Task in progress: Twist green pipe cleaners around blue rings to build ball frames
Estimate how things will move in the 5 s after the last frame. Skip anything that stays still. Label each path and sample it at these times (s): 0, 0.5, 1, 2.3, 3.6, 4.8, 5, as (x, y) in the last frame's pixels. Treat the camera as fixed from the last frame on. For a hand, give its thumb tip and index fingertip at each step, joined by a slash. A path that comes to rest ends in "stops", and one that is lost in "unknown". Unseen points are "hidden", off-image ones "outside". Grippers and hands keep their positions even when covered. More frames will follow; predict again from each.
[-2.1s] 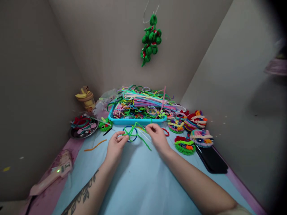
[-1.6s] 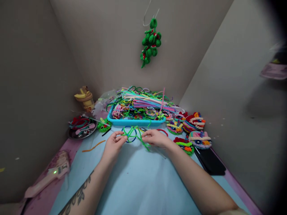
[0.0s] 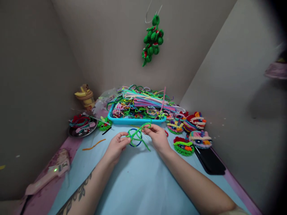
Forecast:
blue ring with green pipe cleaner spokes: (135, 137) (133, 136) (129, 131) (133, 136) (131, 137) (132, 137) (133, 138)
left hand: (132, 138)/(129, 135) (130, 136)/(126, 134) (127, 134)/(121, 132) (134, 140)/(128, 136) (132, 140)/(125, 136) (133, 140)/(126, 135) (134, 141)/(128, 135)
right hand: (144, 129)/(143, 129) (136, 139)/(136, 138) (135, 142)/(138, 135) (137, 139)/(135, 140) (133, 144)/(132, 144) (138, 137)/(136, 134) (136, 138)/(135, 136)

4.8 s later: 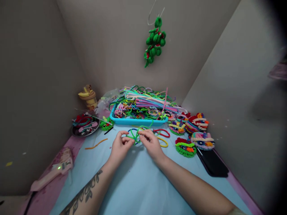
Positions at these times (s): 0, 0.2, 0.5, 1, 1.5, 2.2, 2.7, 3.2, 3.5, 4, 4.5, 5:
blue ring with green pipe cleaner spokes: (134, 137) (135, 138) (136, 138) (136, 134) (134, 133) (132, 133) (132, 133) (133, 134) (132, 135) (136, 131) (135, 132) (135, 134)
left hand: (135, 139)/(128, 134) (136, 141)/(130, 135) (136, 141)/(131, 135) (132, 137)/(127, 130) (133, 137)/(129, 132) (133, 136)/(129, 131) (131, 135)/(129, 132) (132, 136)/(132, 133) (130, 134)/(128, 131) (135, 139)/(127, 134) stops
right hand: (140, 136)/(138, 134) (138, 138)/(137, 136) (139, 138)/(141, 141) (141, 133)/(143, 139) (142, 133)/(143, 135) (138, 141)/(135, 139) (139, 141)/(135, 138) (141, 139)/(137, 137) (139, 141)/(135, 137) (142, 138)/(139, 139) (139, 140)/(137, 141) (137, 142)/(137, 143)

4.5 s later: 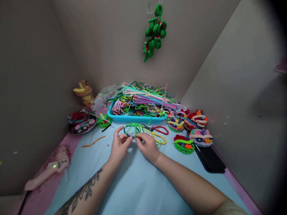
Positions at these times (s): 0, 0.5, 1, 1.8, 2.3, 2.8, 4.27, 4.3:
blue ring with green pipe cleaner spokes: (133, 130) (133, 132) (133, 131) (133, 133) (132, 134) (131, 132) (127, 131) (127, 131)
left hand: (132, 137)/(124, 128) (132, 138)/(125, 127) (133, 138)/(125, 128) (132, 138)/(125, 130) (133, 138)/(127, 131) (132, 137)/(125, 130) (125, 131)/(122, 129) (125, 131)/(122, 129)
right hand: (137, 139)/(134, 139) (135, 140)/(134, 141) (135, 141)/(136, 143) (135, 140)/(136, 144) (135, 136)/(136, 140) (134, 139)/(135, 141) (141, 136)/(140, 132) (142, 134)/(142, 130)

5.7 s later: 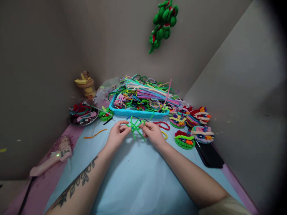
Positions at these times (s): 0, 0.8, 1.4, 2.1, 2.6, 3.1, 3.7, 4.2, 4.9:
blue ring with green pipe cleaner spokes: (135, 127) (128, 121) (134, 125) (136, 125) (135, 125) (132, 125) (130, 125) (138, 131) (134, 126)
left hand: (133, 127)/(129, 123) (126, 123)/(121, 121) (133, 127)/(127, 124) (137, 131)/(131, 124) (136, 131)/(129, 123) (133, 129)/(126, 122) (130, 126)/(121, 120) (139, 135)/(132, 123) (134, 129)/(127, 121)
right hand: (140, 125)/(143, 132) (131, 143)/(130, 139) (140, 129)/(139, 130) (141, 129)/(138, 129) (138, 131)/(138, 132) (138, 130)/(138, 131) (136, 138)/(135, 140) (148, 124)/(144, 126) (139, 129)/(139, 125)

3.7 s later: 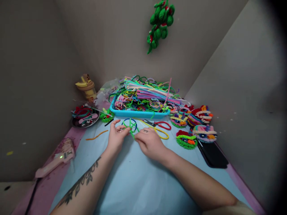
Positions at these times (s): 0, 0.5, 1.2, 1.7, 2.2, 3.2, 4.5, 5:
blue ring with green pipe cleaner spokes: (130, 126) (138, 132) (134, 127) (137, 129) (137, 128) (136, 129) (138, 135) (138, 131)
left hand: (130, 128)/(121, 121) (139, 136)/(131, 124) (134, 130)/(127, 122) (133, 130)/(125, 121) (137, 134)/(138, 134) (136, 133)/(132, 124) stops
right hand: (136, 140)/(135, 142) (148, 125)/(144, 127) (139, 130)/(139, 126) (140, 129)/(142, 132) (142, 128)/(143, 131) (139, 131)/(139, 132) (150, 121)/(152, 121) (143, 127)/(148, 129)

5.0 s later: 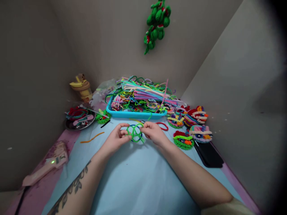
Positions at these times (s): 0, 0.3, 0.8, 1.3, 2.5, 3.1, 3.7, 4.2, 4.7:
blue ring with green pipe cleaner spokes: (135, 133) (133, 131) (132, 131) (131, 129) (133, 131) (132, 132) (128, 129) (130, 132) (132, 133)
left hand: (133, 136)/(130, 127) (132, 135)/(129, 126) (131, 136)/(129, 126) (131, 134)/(127, 125) (134, 136)/(128, 126) (135, 137)/(128, 128) (127, 129)/(120, 125) (131, 134)/(123, 128) (133, 137)/(128, 128)
right hand: (140, 129)/(145, 131) (138, 132)/(139, 131) (137, 135)/(138, 132) (134, 136)/(139, 133) (137, 133)/(136, 134) (137, 134)/(136, 137) (134, 144)/(129, 146) (137, 136)/(133, 130) (135, 137)/(137, 137)

